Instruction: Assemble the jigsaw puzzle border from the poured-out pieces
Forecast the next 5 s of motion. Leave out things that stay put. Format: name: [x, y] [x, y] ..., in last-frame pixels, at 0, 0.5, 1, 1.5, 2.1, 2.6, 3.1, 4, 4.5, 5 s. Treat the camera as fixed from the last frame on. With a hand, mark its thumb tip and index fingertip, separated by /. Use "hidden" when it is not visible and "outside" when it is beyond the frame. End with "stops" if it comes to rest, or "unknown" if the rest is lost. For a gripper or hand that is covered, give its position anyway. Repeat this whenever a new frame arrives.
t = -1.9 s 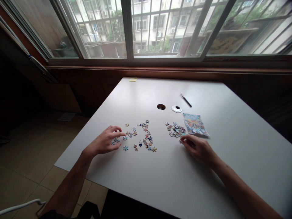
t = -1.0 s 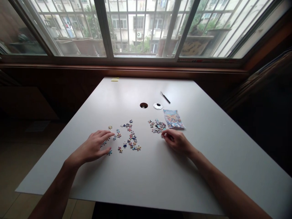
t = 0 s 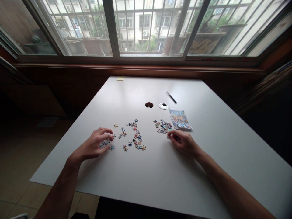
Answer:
left hand: [111, 145]/[113, 143] [109, 148]/[111, 147] [115, 138]/[117, 139] [114, 131]/[122, 130] [114, 131]/[124, 128] [118, 129]/[126, 126] [114, 133]/[120, 136] [125, 145]/[132, 142] [127, 147]/[130, 146] [131, 154]/[138, 149]

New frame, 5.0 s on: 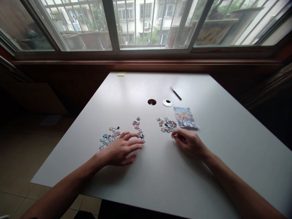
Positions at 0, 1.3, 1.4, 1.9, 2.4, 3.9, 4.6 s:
large pile of colorful puzzle pieces: [110, 138] [110, 138] [110, 138] [110, 138] [110, 138] hidden [125, 139]
left hand: [134, 155]/[142, 150] [134, 147]/[144, 138] [137, 152]/[148, 142] [121, 130]/[127, 128] [130, 139]/[137, 138] [132, 137]/[135, 134] [130, 143]/[130, 127]
right hand: [176, 137]/[172, 136] [176, 137]/[173, 136] [175, 137]/[172, 136] [169, 139]/[164, 132] [171, 138]/[166, 132] [171, 140]/[170, 139] [175, 134]/[176, 132]

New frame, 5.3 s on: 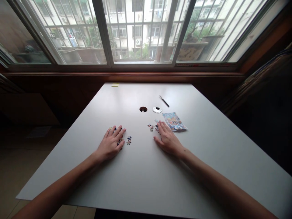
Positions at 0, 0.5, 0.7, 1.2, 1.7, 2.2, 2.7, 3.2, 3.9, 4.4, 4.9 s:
teal puzzle edge piece: hidden hidden hidden hidden hidden [163, 144] [158, 144] [155, 146] [153, 148] [151, 149] [147, 147]
large pile of colorful puzzle pieces: [118, 137] [113, 131] [108, 130] [106, 137] stops
small pile of puzzle edge pieces: [157, 127] [152, 131] [146, 136] [154, 143] [153, 139] [145, 133] [144, 133] [144, 133] [152, 133] [151, 128] [151, 128]
left hand: [124, 141]/[127, 130] [120, 140]/[126, 133] [118, 140]/[123, 130] [159, 157]/[155, 129] [158, 144]/[160, 131] [138, 132]/[145, 127] [142, 138]/[144, 137] [150, 158]/[156, 155] [158, 142]/[158, 129] [145, 150]/[149, 147] [140, 147]/[142, 148]
right hand: [156, 136]/[157, 123] [148, 140]/[148, 128] [146, 148]/[143, 133] [156, 140]/[155, 126] [158, 140]/[154, 138] [169, 146]/[162, 140] [159, 146]/[161, 144] [158, 140]/[154, 138] [164, 143]/[162, 143] [154, 139]/[153, 140] [157, 129]/[152, 127]

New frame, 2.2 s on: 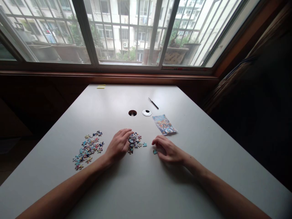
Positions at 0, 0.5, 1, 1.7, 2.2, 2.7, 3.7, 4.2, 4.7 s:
teal puzzle edge piece: [155, 152] [150, 153] [146, 155] [144, 158] [142, 160] [138, 158] [130, 154] stops
small pile of puzzle edge pieces: [135, 142] [134, 142] [134, 142] [143, 140] [142, 133] stops
left hand: [127, 140]/[135, 134] [132, 147]/[134, 146] [141, 171]/[148, 166] [150, 150]/[149, 134] [135, 163]/[140, 158] [129, 159]/[131, 159] [129, 157]/[131, 154] stops
right hand: [161, 153]/[153, 147] [150, 155]/[153, 152] [149, 148]/[145, 145] [155, 150]/[154, 151] [145, 147]/[144, 149] [147, 135]/[142, 133] [154, 136]/[148, 133] [148, 136]/[145, 133] [151, 138]/[148, 135]

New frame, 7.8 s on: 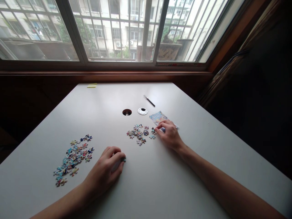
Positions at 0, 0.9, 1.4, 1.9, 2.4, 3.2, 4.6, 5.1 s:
left hand: [121, 162]/[127, 159] [120, 159]/[124, 155] [120, 159]/[125, 158] [121, 160]/[125, 158] [121, 159]/[125, 158] [120, 160]/[125, 158] [126, 135]/[127, 137] [124, 132]/[126, 132]
right hand: [156, 128]/[157, 130] [153, 139]/[152, 139] [154, 132]/[150, 133] [138, 137]/[134, 128] [139, 127]/[138, 125] [145, 137]/[146, 135] [140, 122]/[139, 124] [140, 127]/[139, 128]

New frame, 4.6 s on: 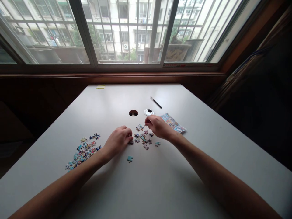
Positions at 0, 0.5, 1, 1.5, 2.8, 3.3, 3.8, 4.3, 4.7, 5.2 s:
left hand: [133, 136]/[133, 137] [130, 133]/[133, 133] [134, 138]/[139, 138] [132, 136]/[138, 136] [131, 132]/[132, 133] [129, 134]/[133, 134] [131, 138]/[135, 137] [129, 138]/[131, 138] [132, 142]/[136, 143] [132, 141]/[134, 142]
right hand: [147, 124]/[146, 126] [146, 128]/[145, 129] [142, 133]/[140, 134] [141, 135]/[140, 135] [160, 133]/[159, 130] [149, 134]/[147, 134] [147, 139]/[145, 141] [143, 137]/[136, 137] [144, 136]/[138, 137] [147, 133]/[140, 134]

